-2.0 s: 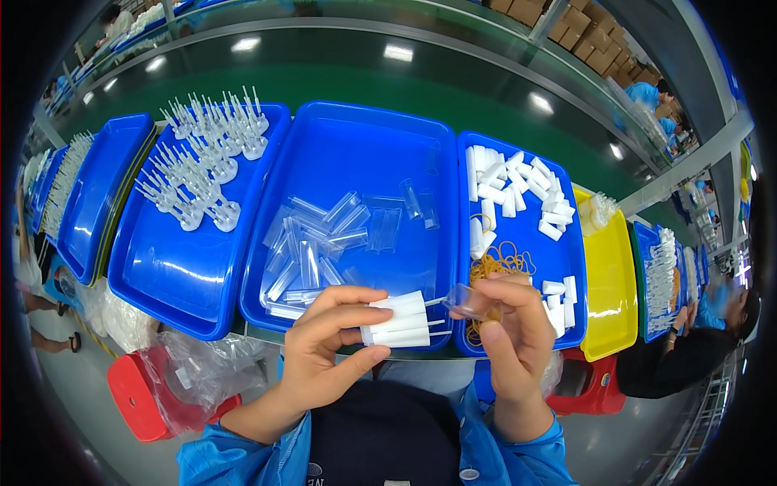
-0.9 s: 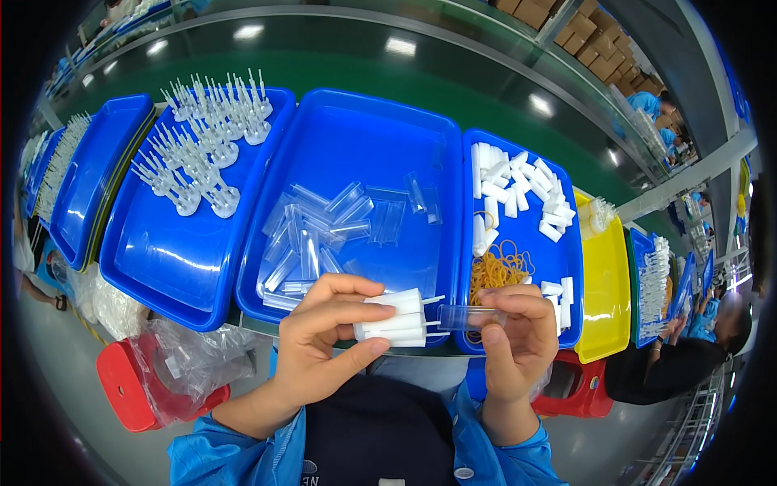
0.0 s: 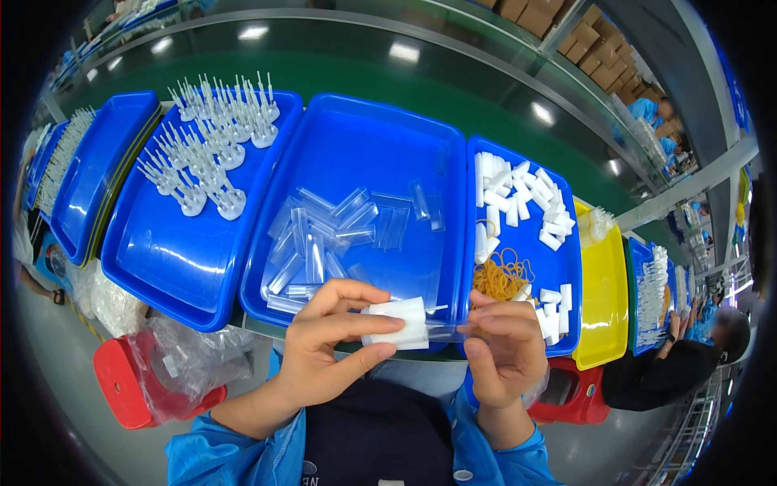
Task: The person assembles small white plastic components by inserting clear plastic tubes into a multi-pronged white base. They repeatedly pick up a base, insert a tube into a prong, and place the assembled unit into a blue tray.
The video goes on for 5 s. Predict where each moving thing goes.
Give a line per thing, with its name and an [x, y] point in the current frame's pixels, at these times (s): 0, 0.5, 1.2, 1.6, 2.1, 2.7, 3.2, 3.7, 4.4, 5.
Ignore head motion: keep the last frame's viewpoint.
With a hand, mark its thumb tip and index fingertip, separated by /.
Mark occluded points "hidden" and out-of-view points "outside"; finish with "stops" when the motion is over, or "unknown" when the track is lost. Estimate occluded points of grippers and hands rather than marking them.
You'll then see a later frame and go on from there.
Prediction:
white pronged base with white inserts: [395, 324] [399, 318] [414, 305] [411, 303] [357, 282] [354, 289] [385, 311] [394, 315] [399, 318] [400, 321]
clear plastic tube: [452, 329] [453, 315] [458, 291] [421, 307] hidden hidden hidden hidden hidden hidden
clear plastic tube: hidden hidden hidden hidden hidden [400, 237] [493, 293] [478, 317] [461, 326] [460, 326]
left hand: [391, 350]/[400, 323] [393, 352]/[402, 316] [400, 328]/[398, 292] [401, 326]/[396, 294] [343, 310]/[331, 268] [336, 310]/[328, 261] [372, 340]/[371, 299] [380, 344]/[383, 303] [386, 346]/[386, 304] [389, 348]/[403, 320]
right hand: [462, 340]/[480, 321] [452, 325]/[474, 294] [396, 326]/[485, 266] [381, 328]/[450, 275] [425, 233]/[416, 214] [411, 262]/[410, 252] [510, 295]/[503, 267] [481, 320]/[487, 300] [462, 330]/[470, 312] [462, 330]/[473, 311]

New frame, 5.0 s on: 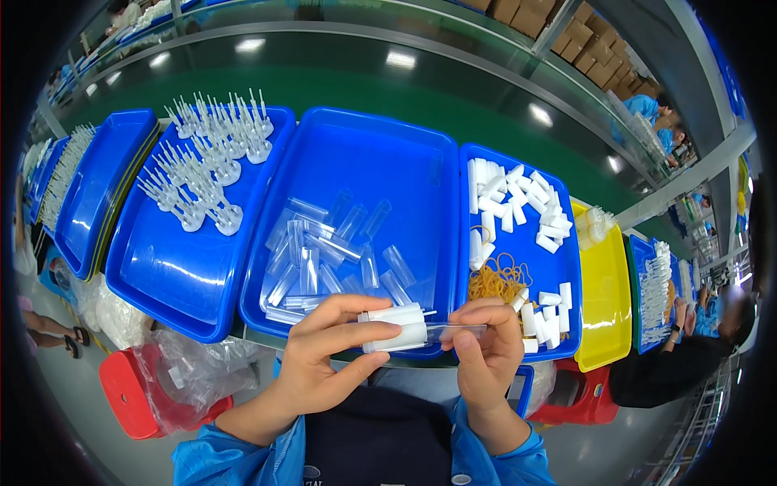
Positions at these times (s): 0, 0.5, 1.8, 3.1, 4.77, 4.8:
white pronged base with white inserts: [395, 329] [401, 313] [343, 285] [382, 318] [323, 293] [327, 291]
clear plastic tube: [454, 333] [451, 299] hidden hidden hidden hidden
clear plastic tube: hidden hidden [406, 277] [446, 320] hidden hidden
left hand: [385, 356]/[397, 328] [397, 345]/[385, 289] [334, 317]/[322, 274] [377, 349]/[381, 309] [331, 319]/[311, 262] [332, 321]/[315, 263]
right hand: [456, 337]/[467, 318] [441, 305]/[475, 270] [418, 290]/[417, 269] [452, 329]/[463, 305] [422, 309]/[430, 291] [431, 306]/[439, 287]

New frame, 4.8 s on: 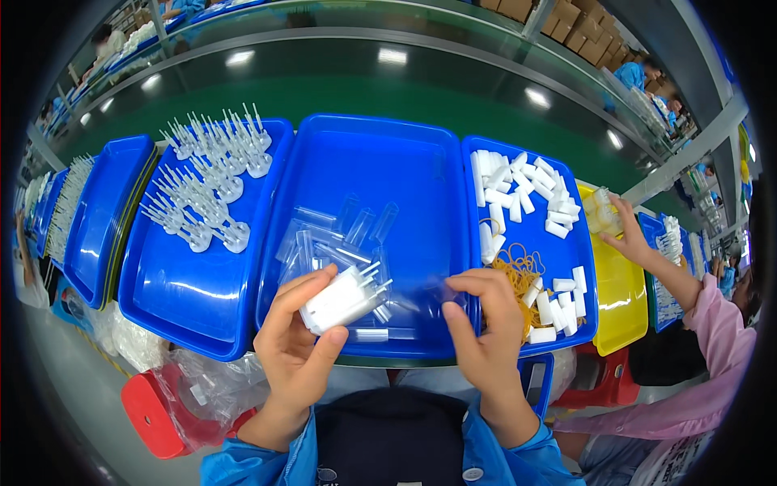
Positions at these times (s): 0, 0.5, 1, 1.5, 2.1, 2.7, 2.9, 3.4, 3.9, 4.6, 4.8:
white pronged base with white inserts: [339, 300] [390, 329] [395, 328] [395, 329] [409, 326] [375, 297] [315, 282] [358, 308] [380, 324] [387, 331] [388, 331]
clear plastic tube: [435, 290] [476, 303] [462, 324] [458, 326] [451, 310] hidden hidden hidden hidden hidden hidden
clear plastic tube: hidden hidden hidden hidden hidden hidden [405, 303] [424, 275] [466, 295] [454, 323] [450, 325]
left hand: [347, 329]/[323, 275] [389, 357]/[384, 316] [396, 354]/[388, 305] [397, 356]/[393, 314] [413, 350]/[409, 308] [381, 321]/[353, 275] [333, 307]/[298, 260] [364, 338]/[345, 291] [381, 354]/[374, 316] [384, 358]/[381, 314] [386, 361]/[384, 318]
right hand: [444, 304]/[450, 285] [486, 311]/[485, 286] [471, 330]/[472, 308] [467, 334]/[468, 312] [445, 328]/[466, 279] [400, 340]/[447, 256] [427, 312]/[414, 296] [434, 297]/[438, 286] [471, 314]/[475, 289] [462, 336]/[473, 299] [458, 341]/[469, 304]

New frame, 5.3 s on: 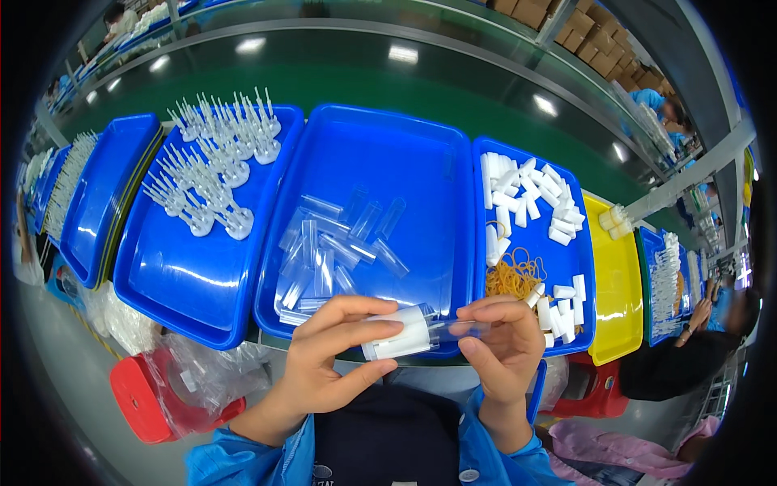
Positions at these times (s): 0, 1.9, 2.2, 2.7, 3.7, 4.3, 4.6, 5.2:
white pronged base with white inserts: [397, 333] [398, 324] [406, 321] [417, 316] [381, 295] [382, 302] [403, 315] [386, 316]
clear plastic tube: [459, 329] [457, 326] [460, 309] [434, 311] hidden hidden hidden hidden
yellow rubber band: hidden hidden hidden hidden [516, 261] [549, 266] [536, 311] hidden
left hand: [393, 364]/[400, 326] [397, 348]/[416, 329] [406, 348]/[416, 317] [418, 345]/[395, 302] [381, 322]/[366, 275] [381, 327]/[369, 285] [391, 342]/[390, 293] [375, 348]/[362, 286]
right hand: [461, 345]/[477, 313] [462, 334]/[467, 305] [455, 324]/[474, 277] [397, 342]/[461, 283] [517, 276]/[521, 272] [566, 268]/[567, 263] [566, 311]/[563, 316] [503, 345]/[496, 342]

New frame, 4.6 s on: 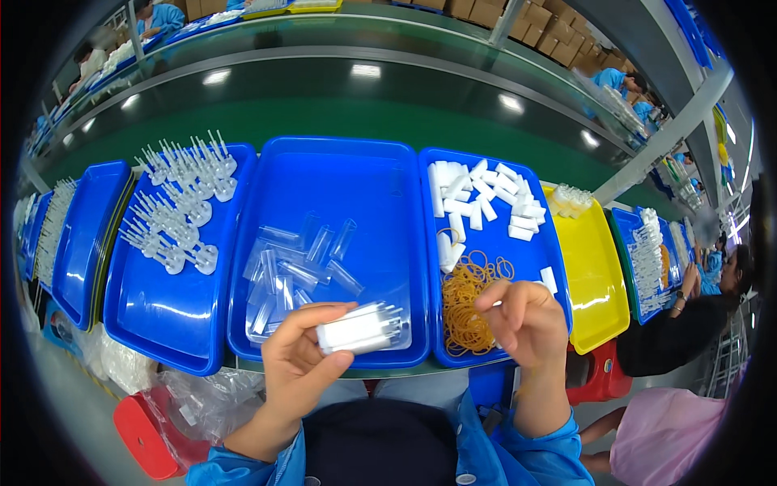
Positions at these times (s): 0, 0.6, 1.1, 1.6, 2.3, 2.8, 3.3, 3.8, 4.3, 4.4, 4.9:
white pronged base with white inserts: [357, 330] [338, 334] [354, 351] [356, 354] [347, 367] [392, 367] [397, 343] [437, 356] [442, 346] [448, 343] [611, 241]
yellow rubber band: [492, 312] hidden hidden hidden [385, 379] [399, 364] [405, 339] [445, 341] [446, 331] [450, 329] hidden
left hand: [349, 357]/[342, 311] [330, 364]/[312, 307] [347, 381]/[331, 326] [354, 378]/[341, 329] [302, 369]/[327, 328] [390, 383]/[395, 372] [392, 372]/[378, 321] [414, 382]/[415, 329] [403, 359]/[436, 356] [409, 360]/[439, 356] [413, 395]/[429, 380]
right hand: [523, 308]/[521, 314] [462, 350]/[451, 348] [381, 390]/[376, 385] [457, 426]/[446, 434] [467, 414]/[463, 444] [400, 390]/[407, 336] [412, 391]/[469, 323] [455, 320]/[445, 303] [472, 333]/[438, 296] [473, 330]/[444, 298] [600, 232]/[611, 233]

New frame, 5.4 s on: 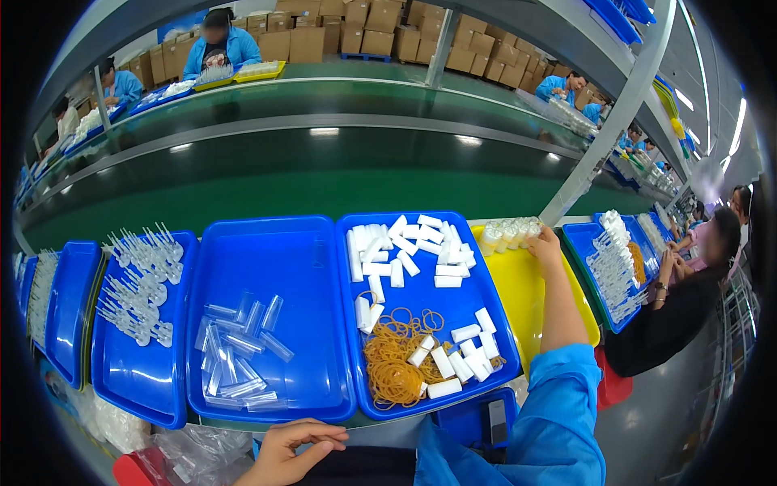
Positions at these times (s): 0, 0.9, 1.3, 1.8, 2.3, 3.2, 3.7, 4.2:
white pronged base: [159, 332] [163, 326] [164, 335] [224, 384] [297, 414] [311, 410] [299, 411] [285, 401]
white plastic insert: hidden hidden [415, 283] [417, 317] [370, 391] [329, 416] [318, 415] [309, 406]
white plastic insert: hidden hidden hidden hidden hidden hidden [390, 285] [401, 310]
left hand: [329, 445]/[340, 429] [171, 352]/[159, 339] [172, 357]/[155, 340] [229, 409]/[210, 373] [298, 432]/[288, 396] [317, 428]/[310, 402] [303, 427]/[290, 394] [297, 424]/[277, 386]
right hand: [525, 237]/[534, 225] [461, 273]/[452, 259] [414, 294]/[411, 284] [434, 317]/[433, 312] [389, 392]/[383, 384] [348, 417]/[337, 408] [391, 290]/[396, 282] [408, 313]/[407, 304]

